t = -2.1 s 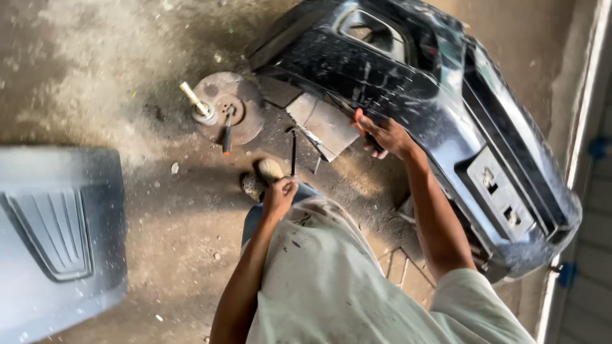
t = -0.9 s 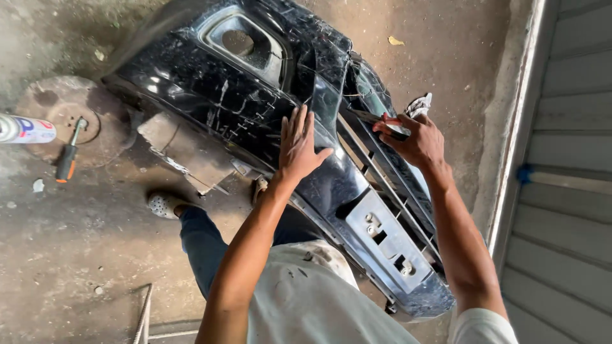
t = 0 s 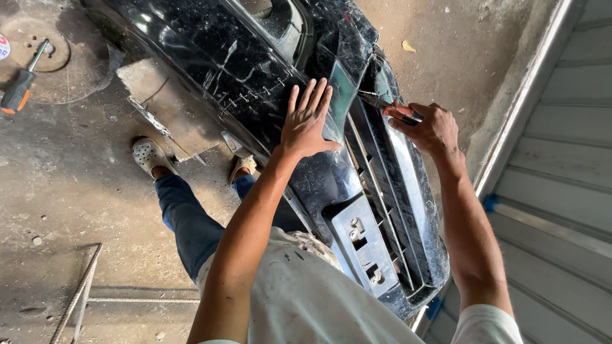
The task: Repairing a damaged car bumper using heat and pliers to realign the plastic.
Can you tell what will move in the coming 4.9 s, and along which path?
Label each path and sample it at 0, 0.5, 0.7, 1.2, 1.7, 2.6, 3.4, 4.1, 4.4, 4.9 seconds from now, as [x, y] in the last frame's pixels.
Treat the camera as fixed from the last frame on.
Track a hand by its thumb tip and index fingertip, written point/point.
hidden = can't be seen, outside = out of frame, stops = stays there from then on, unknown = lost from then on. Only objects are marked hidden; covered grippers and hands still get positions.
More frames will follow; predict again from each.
orange-handled long-nose pliers: [390, 109] [390, 108] [390, 110] [387, 103] [387, 100] [388, 101] [385, 101] [388, 115] [377, 118] [379, 117]
right hand: [392, 123]/[402, 109] [390, 123]/[402, 108] [390, 122]/[402, 110] [392, 115]/[403, 108] [391, 112]/[405, 108] [392, 112]/[405, 108] [393, 111]/[394, 104] [393, 124]/[394, 123] [380, 127]/[384, 132] [381, 127]/[388, 137]

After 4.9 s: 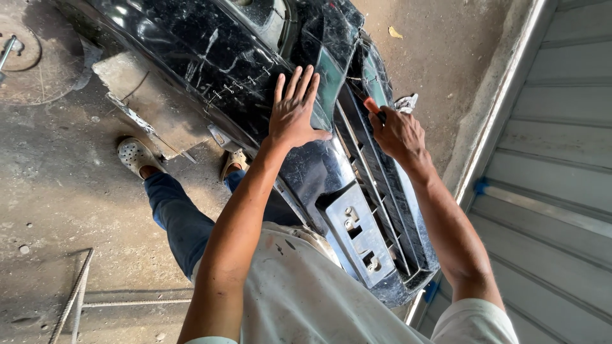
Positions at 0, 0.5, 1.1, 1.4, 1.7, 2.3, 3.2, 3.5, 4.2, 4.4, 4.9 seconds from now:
orange-handled long-nose pliers: [370, 104] [371, 108] [370, 110] [374, 126] [370, 172] [247, 183] [153, 169] [58, 185] outside outside outside
left hand: [328, 138]/[314, 72] [327, 138]/[314, 70] [327, 135]/[314, 69] [326, 137]/[316, 69] [314, 137]/[299, 90] [199, 207]/[200, 186] [140, 195]/[145, 181] [22, 214]/[42, 208] outside outside outside
right hand: [372, 114]/[380, 124] [372, 117]/[378, 123] [370, 119]/[373, 116] [376, 135]/[377, 127] [369, 182]/[370, 174] [245, 196]/[242, 190] [150, 194]/[149, 192] [61, 203]/[56, 200] outside outside outside

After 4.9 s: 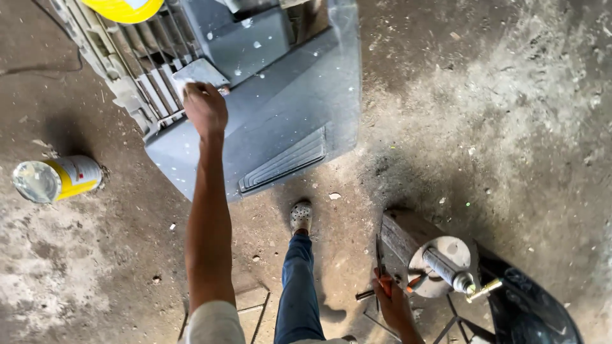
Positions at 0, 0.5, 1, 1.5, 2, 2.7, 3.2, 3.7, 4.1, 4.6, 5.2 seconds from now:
orange-handled long-nose pliers: [383, 278] outside outside outside outside outside outside outside outside outside outside
left hand: [207, 84]/[206, 91] [391, 260]/[395, 263] outside outside outside outside outside outside outside outside outside
right hand: [376, 283]/[378, 273] outside/[413, 343] outside outside outside outside outside outside outside outside outside

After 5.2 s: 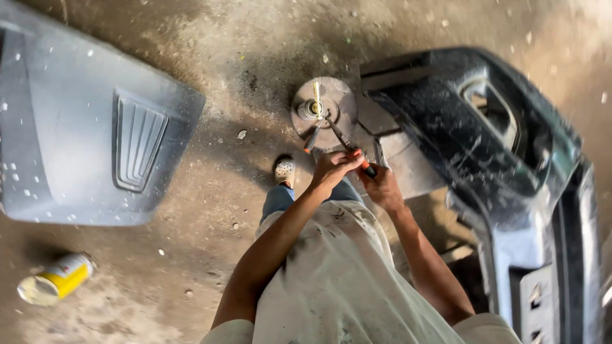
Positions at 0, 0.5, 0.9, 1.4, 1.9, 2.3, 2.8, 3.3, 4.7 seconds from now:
orange-handled long-nose pliers: [354, 153] [345, 80] [344, 74] [350, 69] [347, 72] [343, 77] stops
left hand: [359, 158]/[358, 153] [308, 182]/[310, 179] [325, 182]/[326, 179] stops
right hand: [358, 174]/[361, 170] [355, 86]/[368, 84] [356, 82]/[371, 79] [363, 78]/[374, 78] [360, 78]/[377, 71] [361, 83]/[371, 77] [360, 89]/[366, 83] stops

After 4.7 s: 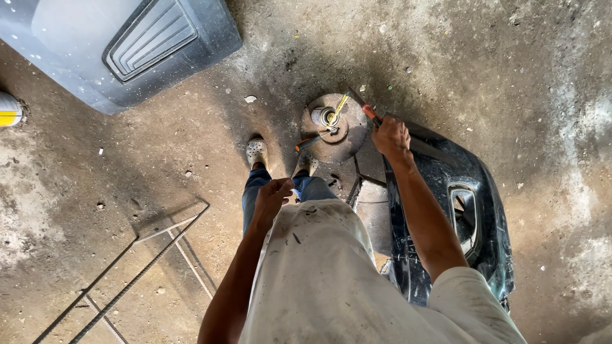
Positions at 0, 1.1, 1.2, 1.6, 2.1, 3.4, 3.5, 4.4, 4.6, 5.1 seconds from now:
right hand: [375, 128]/[384, 127] [376, 127]/[385, 127] [376, 128]/[385, 128] [376, 129]/[385, 129] [375, 127]/[383, 129] [368, 128]/[368, 132] [369, 128]/[368, 131] [367, 127]/[366, 131] [368, 127]/[367, 129] [371, 124]/[370, 125]

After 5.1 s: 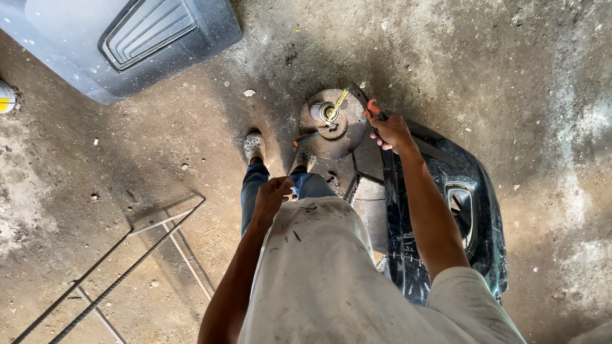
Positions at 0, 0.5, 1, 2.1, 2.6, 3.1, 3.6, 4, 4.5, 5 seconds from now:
orange-handled long-nose pliers: [371, 108] [370, 108] [367, 110] [368, 110] [372, 108] [372, 108] [372, 108] [371, 107] [378, 108] [389, 143]
right hand: [373, 120]/[371, 122] [371, 122]/[369, 125] [369, 119]/[367, 122] [369, 121]/[368, 126] [372, 120]/[371, 120] [373, 121]/[381, 131] [374, 120]/[384, 125] [375, 120]/[383, 124] [380, 122]/[389, 126] [382, 157]/[385, 158]

